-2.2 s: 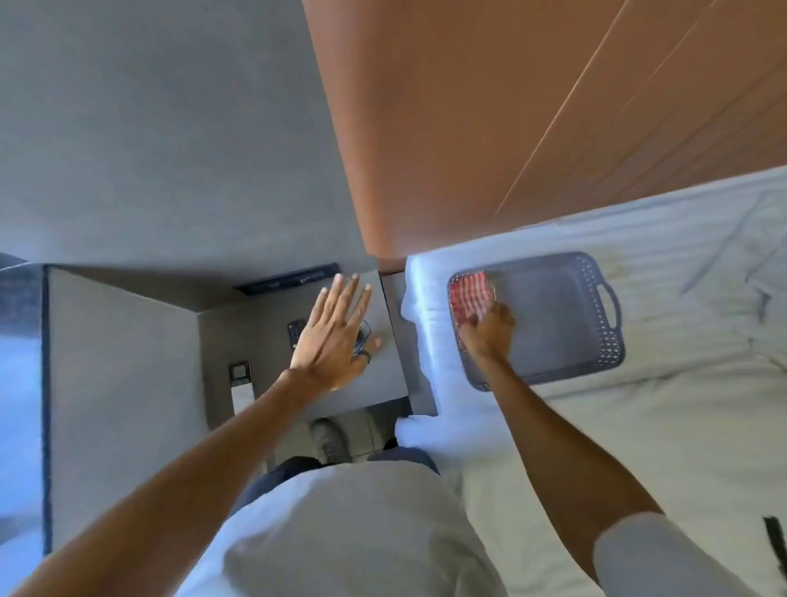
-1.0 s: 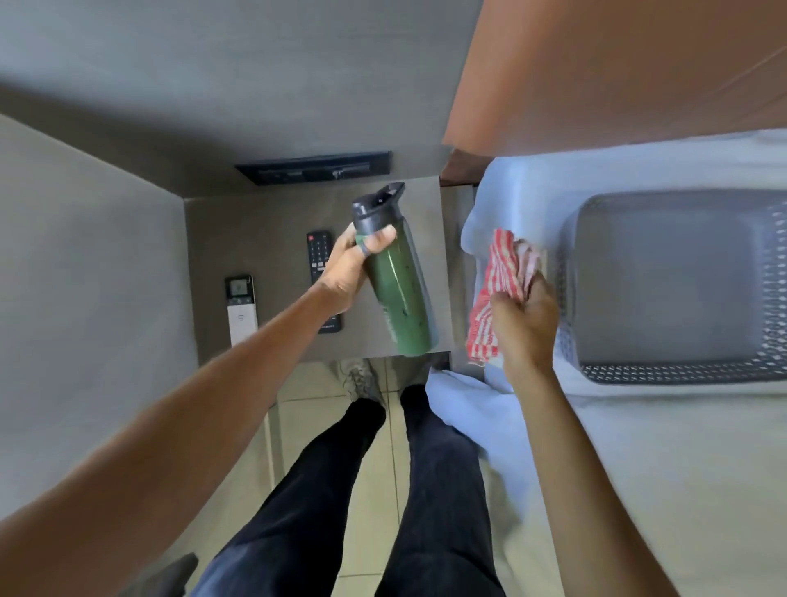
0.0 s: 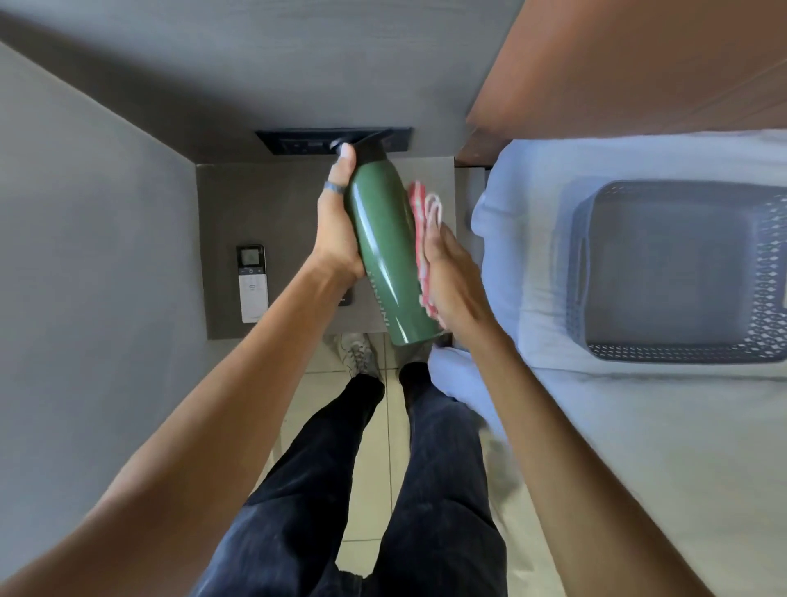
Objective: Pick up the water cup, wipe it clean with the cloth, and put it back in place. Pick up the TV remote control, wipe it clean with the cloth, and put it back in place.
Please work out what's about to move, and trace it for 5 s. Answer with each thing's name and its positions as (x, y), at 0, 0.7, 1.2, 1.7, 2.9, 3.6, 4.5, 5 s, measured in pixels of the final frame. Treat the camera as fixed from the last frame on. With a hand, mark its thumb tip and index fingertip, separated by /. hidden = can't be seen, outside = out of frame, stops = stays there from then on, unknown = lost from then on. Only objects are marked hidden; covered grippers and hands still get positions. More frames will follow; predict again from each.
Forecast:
green water bottle: (389, 244) (376, 239) (381, 222) (413, 235) stops
red and white checked cloth: (427, 240) (374, 254) (452, 366) (452, 310) (267, 234) (283, 237) (292, 252) (295, 225)
black TV remote: (346, 297) (346, 297) (346, 297) (346, 297) (255, 207) (249, 232) (255, 205) (262, 194)
left hand: (361, 154)/(410, 188) (369, 187)/(398, 221) (383, 188)/(364, 179) (430, 275)/(399, 202) (303, 282)/(295, 268) (299, 295)/(290, 266) (312, 273)/(310, 252) (314, 281)/(305, 257)
right hand: (412, 211)/(402, 201) (394, 281)/(387, 227) (436, 350)/(440, 310) (459, 298)/(431, 290) (301, 258)/(265, 234) (311, 264)/(270, 253) (298, 245)/(271, 227) (301, 210)/(297, 190)

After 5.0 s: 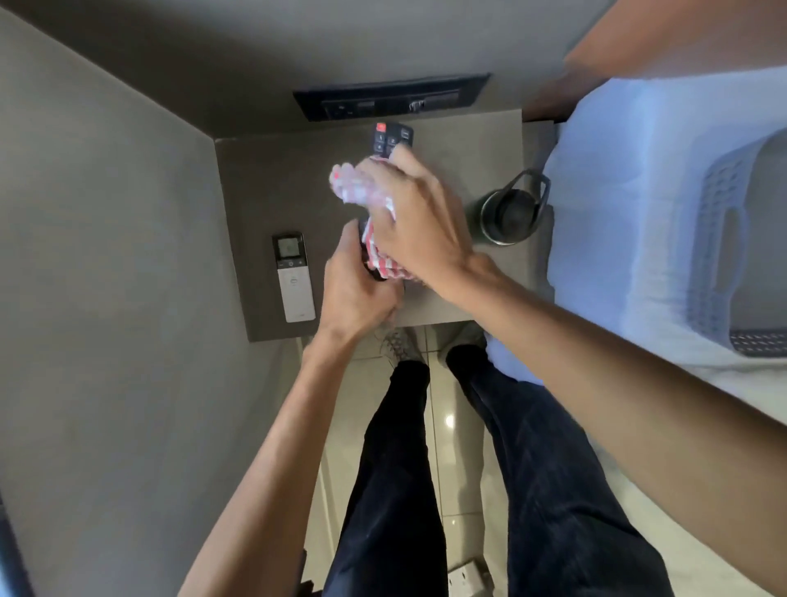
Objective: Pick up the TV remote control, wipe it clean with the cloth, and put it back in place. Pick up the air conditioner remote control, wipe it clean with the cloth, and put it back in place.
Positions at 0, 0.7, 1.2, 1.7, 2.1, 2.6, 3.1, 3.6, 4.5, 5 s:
red and white checked cloth: (369, 215) (350, 256) (426, 308) (447, 289) (400, 270) (391, 239) (237, 206) (355, 169) (378, 229) (425, 270)
black TV remote: (386, 191) (364, 229) (372, 234) (384, 219) (345, 231) stops
white air conditioner remote: (294, 277) (294, 277) (294, 277) (294, 277) (282, 267) (295, 254) (295, 275) (303, 245) (304, 237) (308, 229)
left hand: (392, 283)/(383, 255) (375, 311)/(373, 286) (403, 290)/(363, 252) (407, 245)/(369, 233) (310, 280)/(260, 288) (328, 275)/(280, 265) (320, 273)/(292, 251) (336, 283)/(313, 244) (327, 265)/(297, 255) (394, 234)/(394, 244)
right hand: (378, 195)/(368, 169) (375, 268)/(348, 255) (413, 299)/(398, 290) (432, 289)/(409, 282) (402, 268)/(386, 268) (384, 237)/(381, 229) (232, 202)/(246, 202) (325, 109)/(324, 147) (385, 180)/(349, 207) (438, 212)/(381, 240)

